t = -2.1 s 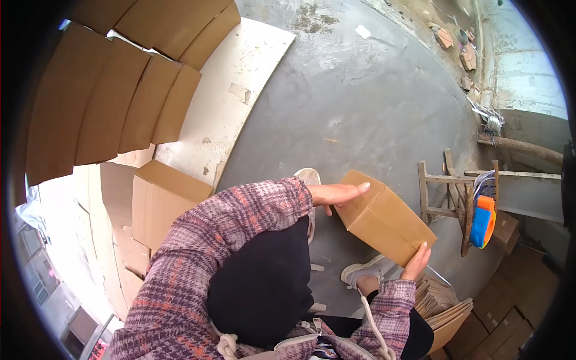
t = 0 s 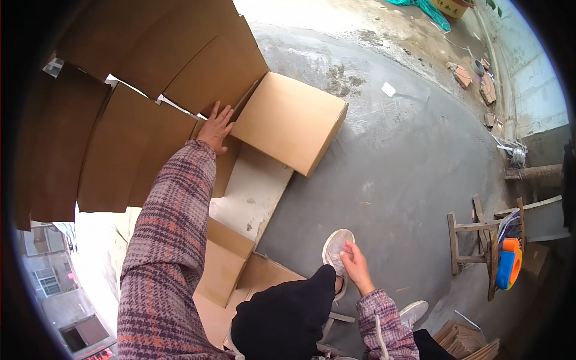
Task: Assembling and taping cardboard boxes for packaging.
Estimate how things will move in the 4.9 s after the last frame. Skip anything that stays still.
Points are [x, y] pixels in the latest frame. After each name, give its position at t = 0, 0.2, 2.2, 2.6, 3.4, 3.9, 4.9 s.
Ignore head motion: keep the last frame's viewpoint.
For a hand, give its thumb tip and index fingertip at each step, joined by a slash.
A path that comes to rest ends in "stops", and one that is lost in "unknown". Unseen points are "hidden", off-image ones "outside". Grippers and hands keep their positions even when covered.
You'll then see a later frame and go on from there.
wooden folding stool with woven seat: [489, 245] [489, 245] [489, 245] [489, 245] [491, 266] [496, 275] [495, 277]
blue and orange tape dispenser: [508, 263] [508, 263] [508, 263] [508, 263] [502, 278] [504, 296] [504, 296]
bundle of flattened cardboard boxes: [477, 352] [477, 352] [477, 352] [477, 352] [477, 352] [477, 352] outside

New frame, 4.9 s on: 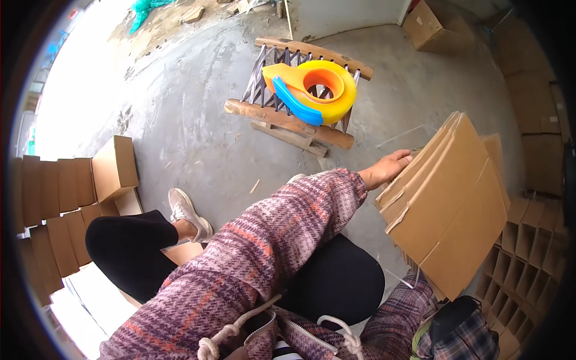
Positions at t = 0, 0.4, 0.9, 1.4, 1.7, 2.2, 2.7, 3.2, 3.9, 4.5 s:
bundle of flattened cardboard boxes: [445, 205] [439, 207] [417, 209] [430, 206] [425, 204] [412, 245] stops
foldable brown cardboard box: hidden hidden hidden hidden [438, 201] [422, 249] [168, 206] [176, 169] [167, 165] [174, 164]
left hand: [412, 157]/[414, 155] [419, 162]/[414, 167] [376, 167]/[377, 168] [367, 189]/[365, 169] [368, 206]/[367, 184] [272, 321]/[229, 177] [173, 257]/[186, 258] [177, 216]/[181, 224] [173, 211]/[174, 209] [179, 214]/[178, 210]
right hand: [465, 254]/[462, 244] [454, 253]/[450, 245] [451, 251]/[447, 242] [460, 283]/[459, 273] [454, 273]/[456, 269] [481, 323]/[489, 302] [138, 112]/[176, 106] [169, 162]/[188, 136] unknown

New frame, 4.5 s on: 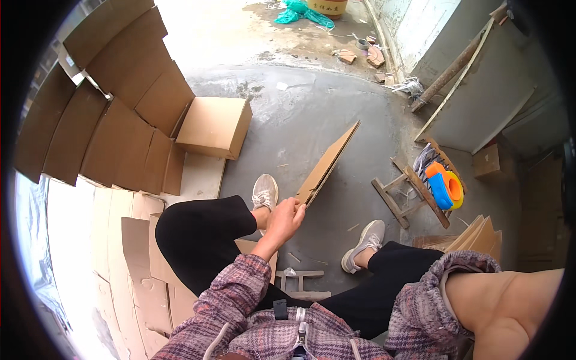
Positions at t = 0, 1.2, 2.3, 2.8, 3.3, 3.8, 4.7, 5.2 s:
foldable brown cardboard box: [326, 166] [309, 159] [327, 178] [324, 181] [318, 175] [306, 180] [327, 193] [324, 188]
left hand: [302, 208]/[295, 204] [298, 184]/[295, 167] [284, 188]/[282, 165] [289, 172]/[277, 146] [280, 161]/[284, 130] [282, 160]/[279, 129] [285, 169]/[279, 142] [277, 155]/[277, 149]
right hand: [515, 310]/[545, 221] [325, 185]/[343, 174] [364, 176]/[368, 173] [361, 188]/[371, 189] [363, 174]/[373, 166] [302, 219]/[307, 209] [331, 210]/[339, 206] [341, 208]/[344, 204]

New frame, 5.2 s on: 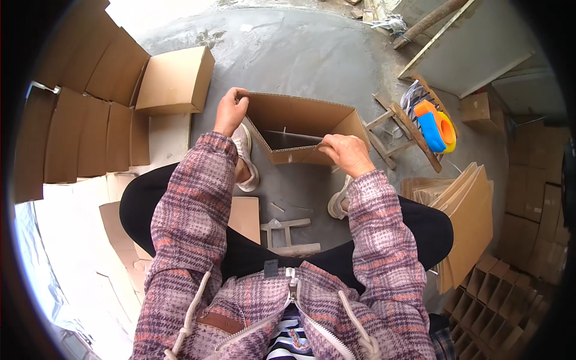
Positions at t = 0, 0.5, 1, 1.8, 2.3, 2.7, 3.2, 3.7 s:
left hand: [243, 98]/[243, 91] [242, 98]/[241, 95] [269, 109]/[254, 112] [251, 99]/[245, 98] [253, 109]/[249, 101] [261, 121]/[253, 101] [277, 120]/[255, 100] [270, 132]/[260, 113]
right hand: [322, 149]/[326, 144] [344, 133]/[346, 128] [345, 135]/[348, 137] [317, 172]/[328, 166] [329, 139]/[334, 121] [333, 141]/[330, 120] [310, 141]/[321, 133] [309, 158]/[326, 161]

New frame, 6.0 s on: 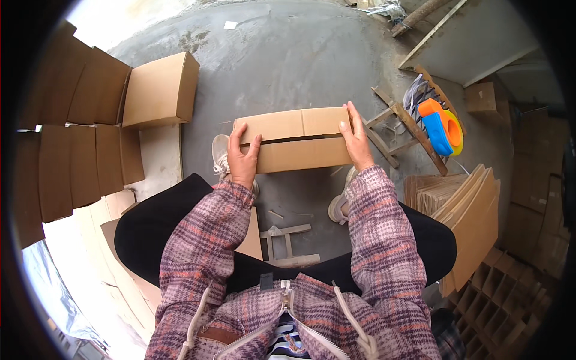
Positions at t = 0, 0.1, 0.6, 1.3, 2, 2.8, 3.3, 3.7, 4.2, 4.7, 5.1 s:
blue and orange tape dispenser: [441, 128] [441, 128] [441, 128] [441, 128] [441, 128] [441, 128] [441, 128] [441, 128] [441, 128] [441, 124] [443, 104]
foldable brown cardboard box: [295, 139] [295, 146] [298, 143] [298, 145] [306, 152] [300, 150] [303, 151] [295, 147] [299, 146] [302, 153] [302, 153]
left hand: [259, 138]/[246, 127] [261, 143]/[249, 132] [291, 176]/[294, 126] [317, 176]/[302, 134] [303, 175]/[302, 148] [303, 169]/[297, 143] [304, 173]/[299, 148] [300, 164]/[293, 141] [303, 157]/[299, 134] stops
right hand: [342, 122]/[349, 104] [340, 128]/[347, 112] [337, 125]/[345, 110] [327, 111]/[340, 100] [317, 132]/[345, 120] [305, 131]/[334, 114] [308, 132]/[335, 115] [305, 131]/[332, 118] [313, 133]/[335, 119] [428, 133]/[446, 128] [436, 109]/[440, 108]

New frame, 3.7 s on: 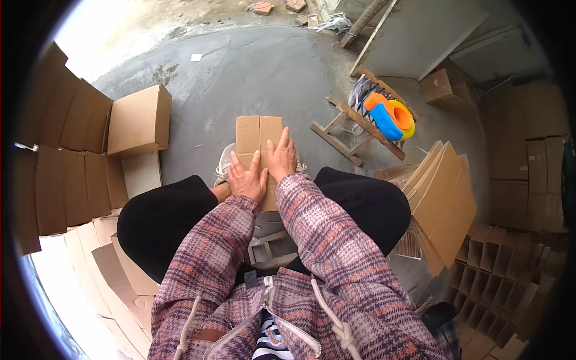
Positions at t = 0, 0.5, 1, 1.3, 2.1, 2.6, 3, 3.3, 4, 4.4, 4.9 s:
blue and orange tape dispenser: [390, 117] [390, 117] [391, 114] [382, 93] [262, 128] [261, 129] [259, 130] [257, 129] [262, 129] [272, 131] [277, 133]
foldable brown cardboard box: [259, 157] [263, 156] [266, 161] [265, 161] [265, 169] stops
left hand: [265, 172]/[256, 152] [267, 165]/[261, 145] [269, 164]/[262, 145] [270, 165]/[261, 146] [276, 166]/[268, 148] [233, 130]/[247, 132] [243, 129]/[251, 132] [243, 130]/[248, 136] [244, 132]/[249, 139] [248, 134]/[251, 141] [250, 151]/[244, 148]
right hand: [267, 143]/[289, 127] [273, 143]/[291, 128] [381, 125]/[398, 118] [378, 100]/[384, 99] [271, 133]/[279, 129] [273, 134]/[279, 128] [271, 135]/[278, 129] [266, 133]/[278, 128] [271, 130]/[287, 129] [280, 131]/[296, 130] [284, 133]/[298, 130]

